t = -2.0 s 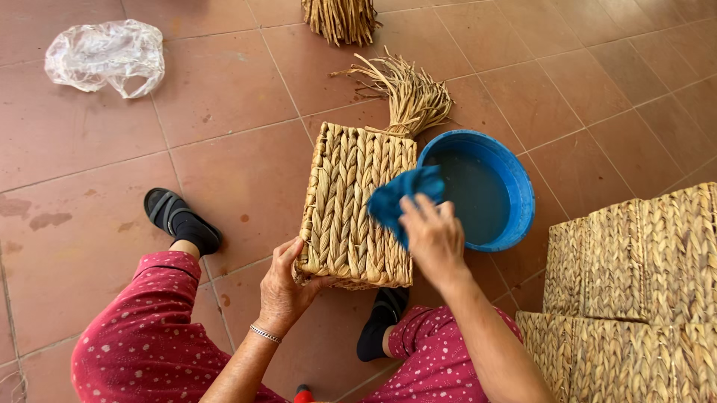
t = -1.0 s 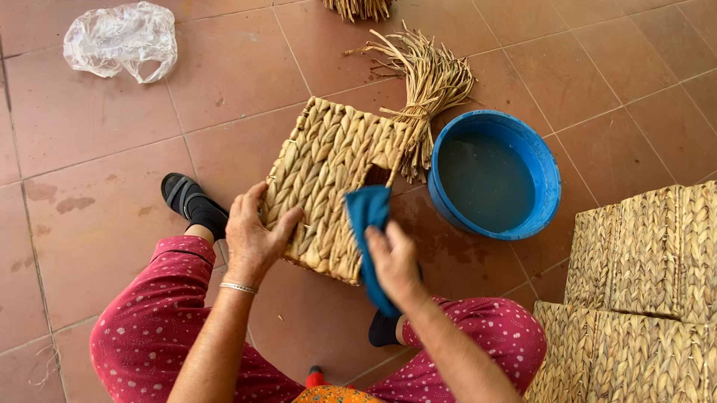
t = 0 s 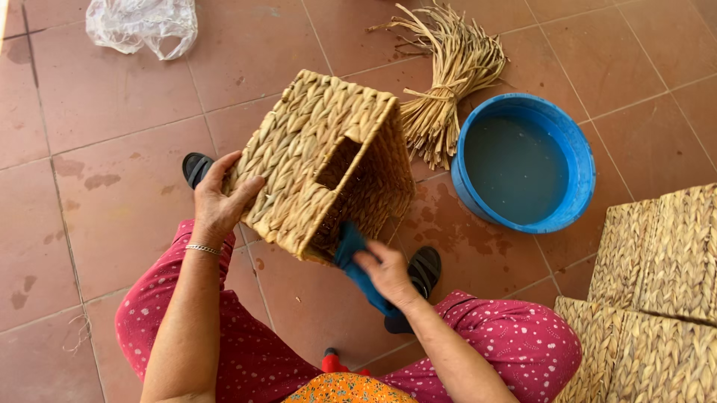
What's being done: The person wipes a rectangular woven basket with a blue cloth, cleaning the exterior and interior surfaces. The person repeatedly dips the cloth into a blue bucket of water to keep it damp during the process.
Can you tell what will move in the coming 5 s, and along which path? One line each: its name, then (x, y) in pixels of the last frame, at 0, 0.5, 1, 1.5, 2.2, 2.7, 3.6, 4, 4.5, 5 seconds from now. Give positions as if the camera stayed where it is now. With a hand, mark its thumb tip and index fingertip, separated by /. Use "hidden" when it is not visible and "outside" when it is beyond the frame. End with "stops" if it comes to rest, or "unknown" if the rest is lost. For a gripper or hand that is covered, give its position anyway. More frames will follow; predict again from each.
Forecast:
rectangular woven basket: (323, 168) (329, 181) (329, 201) (365, 174) (378, 210) (365, 211) (368, 213) (372, 212) (369, 211) (367, 212)
blue cloth: (358, 263) (363, 214) (411, 188) (344, 242) (314, 194) (457, 161) (437, 162) (309, 195) (388, 167) (425, 201)
left hand: (259, 181)/(240, 156) (281, 194)/(256, 166) (279, 218)/(260, 182) (262, 194)/(260, 167) (288, 229)/(273, 213) (286, 228)/(271, 214) (277, 231)/(269, 216) (280, 235)/(270, 221) (278, 229)/(269, 214) (281, 228)/(268, 214)
right hand: (357, 255)/(357, 246) (356, 203)/(350, 194) (415, 170)/(408, 165) (331, 249)/(345, 234) (307, 242)/(310, 205) (453, 177)/(458, 164) (425, 181)/(428, 174) (314, 223)/(315, 206) (377, 195)/(380, 182) (429, 219)/(434, 199)

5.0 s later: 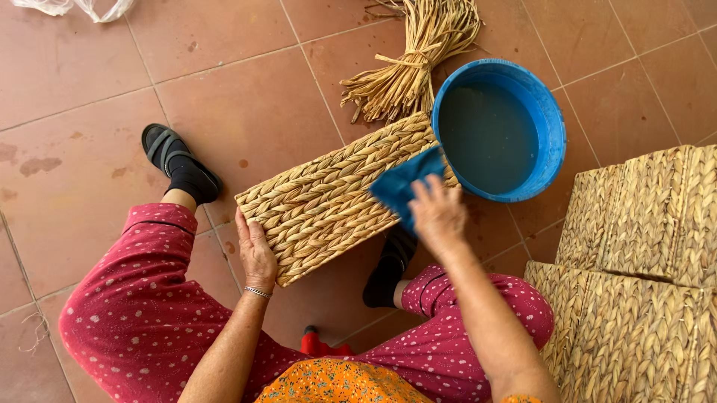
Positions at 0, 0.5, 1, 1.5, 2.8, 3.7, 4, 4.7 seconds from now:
blue cloth: (406, 185) (301, 248) (437, 201) (365, 243) (383, 224) (386, 221) (355, 261) (412, 137)
left hand: (254, 222)/(238, 205) (250, 221)/(241, 206) (252, 220)/(240, 203) (254, 220)/(239, 204) (265, 218)/(236, 205) (270, 217)/(242, 202) (271, 219)/(242, 205) (278, 224)/(249, 208)
right hand: (411, 204)/(415, 182) (306, 287)/(304, 263) (432, 195)/(456, 179) (358, 252)/(385, 217) (383, 218)/(401, 197) (378, 223)/(397, 197) (347, 271)/(344, 238) (406, 162)/(409, 139)

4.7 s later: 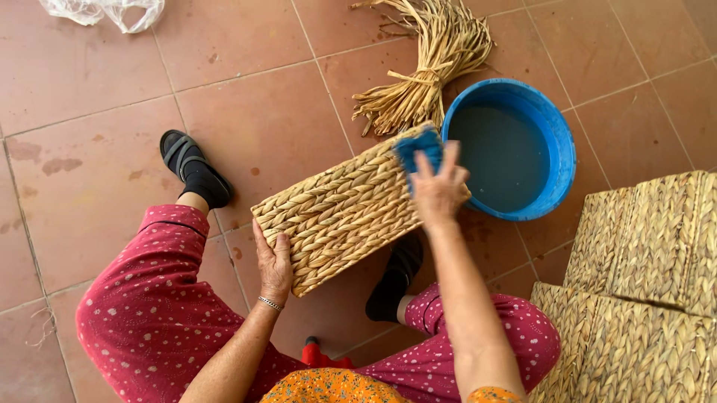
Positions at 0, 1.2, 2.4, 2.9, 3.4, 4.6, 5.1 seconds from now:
rectangular woven basket: (358, 209) (363, 208) (362, 207) (365, 221) (334, 198) (330, 210) (329, 213)
blue cloth: (419, 153) (335, 191) (406, 192) (458, 182) (457, 209) (388, 190) (319, 200)
left hand: (283, 234)/(255, 216) (281, 236)/(256, 218) (285, 235)/(260, 218) (272, 210)/(271, 209) (260, 234)/(244, 224) (261, 232)/(254, 229) unknown
right hand: (412, 177)/(416, 156) (349, 220)/(339, 208) (424, 217)/(410, 200) (462, 174)/(467, 156) (455, 193)/(458, 181) (388, 216)/(390, 197) (340, 207)/(336, 199)

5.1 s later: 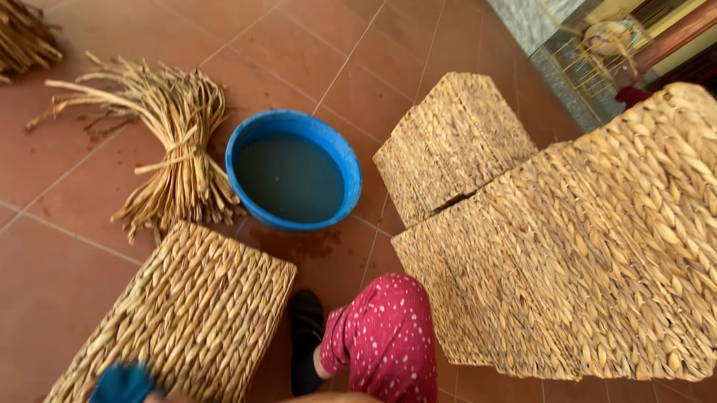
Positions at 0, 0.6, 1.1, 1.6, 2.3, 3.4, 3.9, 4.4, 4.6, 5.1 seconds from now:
rectangular woven basket: (178, 353) (177, 361) (217, 335) (208, 335) (205, 340) (206, 336) (201, 344) (208, 340) (201, 339) (235, 318)
blue cloth: (123, 384) (216, 254) (118, 349) (133, 332) (245, 272) outside (274, 273) (193, 335) (252, 248) (73, 399)
right hand: (159, 366)/(147, 362) (207, 275)/(203, 255) (155, 358)/(138, 361) (145, 365)/(138, 356) (247, 299)/(234, 288) outside (273, 309)/(263, 293) (220, 349)/(204, 345) (258, 266)/(253, 253) outside

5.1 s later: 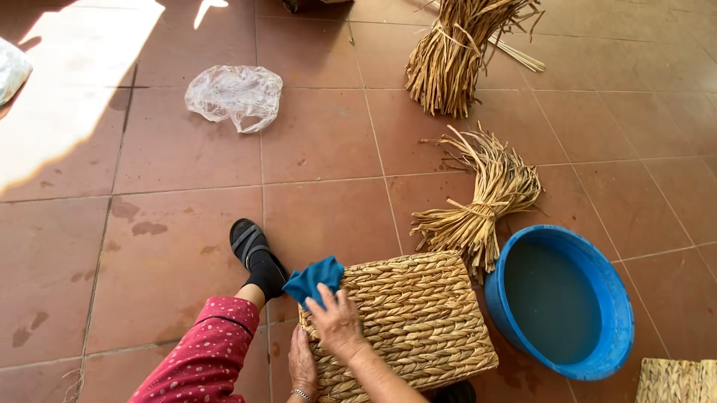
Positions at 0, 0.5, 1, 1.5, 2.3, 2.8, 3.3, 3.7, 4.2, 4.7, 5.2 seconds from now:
rectangular woven basket: (398, 325) (387, 328) (382, 325) (381, 324) (371, 317) (369, 314) (375, 310) (368, 314) (373, 324) (375, 324) (379, 322)
blue cloth: (314, 280) (443, 258) (333, 281) (388, 294) (402, 338) (463, 342) (329, 376) (470, 331) (430, 275) (361, 270) (372, 266)
left hand: (301, 328)/(299, 322) (296, 329)/(293, 327) (293, 329)/(292, 323) (291, 330)/(290, 325) (294, 327)/(291, 322) (288, 327)/(286, 322) (285, 325)/(291, 319) (286, 326)/(288, 321) (286, 330)/(285, 327) (291, 330)/(290, 327) (295, 328)/(290, 326)
right hand: (317, 317)/(312, 297) (425, 276)/(433, 261) (350, 306)/(342, 297) (373, 319)/(375, 314) (388, 377)/(391, 364) (447, 358)/(458, 346) outside/(329, 402) (470, 349)/(474, 329) (407, 294)/(415, 278) (380, 292)/(372, 282) (362, 296)/(363, 281)

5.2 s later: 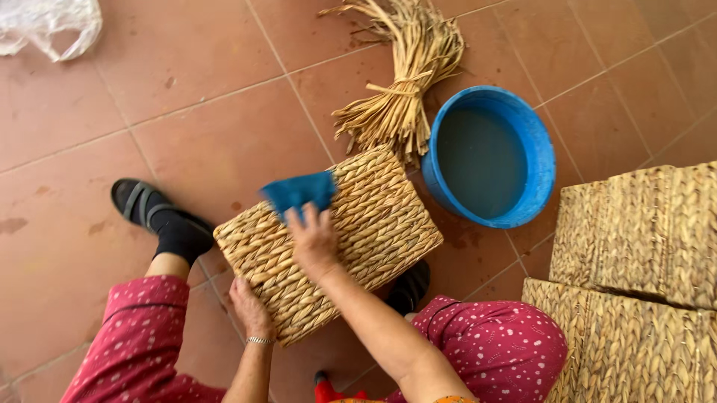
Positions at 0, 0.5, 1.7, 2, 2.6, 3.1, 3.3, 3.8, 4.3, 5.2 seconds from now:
rectangular woven basket: (328, 243) (326, 248) (332, 235) (327, 231) (330, 211) (322, 219) (322, 220) (326, 231) (329, 222) (326, 227)
blue cloth: (299, 194) (375, 163) (415, 167) (406, 169) (452, 199) (363, 197) (242, 310) (423, 187) (269, 259) (305, 223)
left hand: (240, 280)/(239, 277) (232, 283)/(235, 278) (214, 232)/(211, 232) (211, 224)/(200, 222) (246, 270)/(213, 258) (238, 275)/(214, 264) (220, 292)/(224, 265) (243, 286)/(225, 269) stops
right hand: (298, 227)/(294, 212) (369, 188)/(368, 175) (414, 174)/(420, 161) (406, 169)/(414, 157) (457, 189)/(461, 182) (354, 230)/(362, 204) (265, 339)/(262, 310) (417, 194)/(425, 183) (286, 277)/(285, 259) (314, 243)/(315, 194)

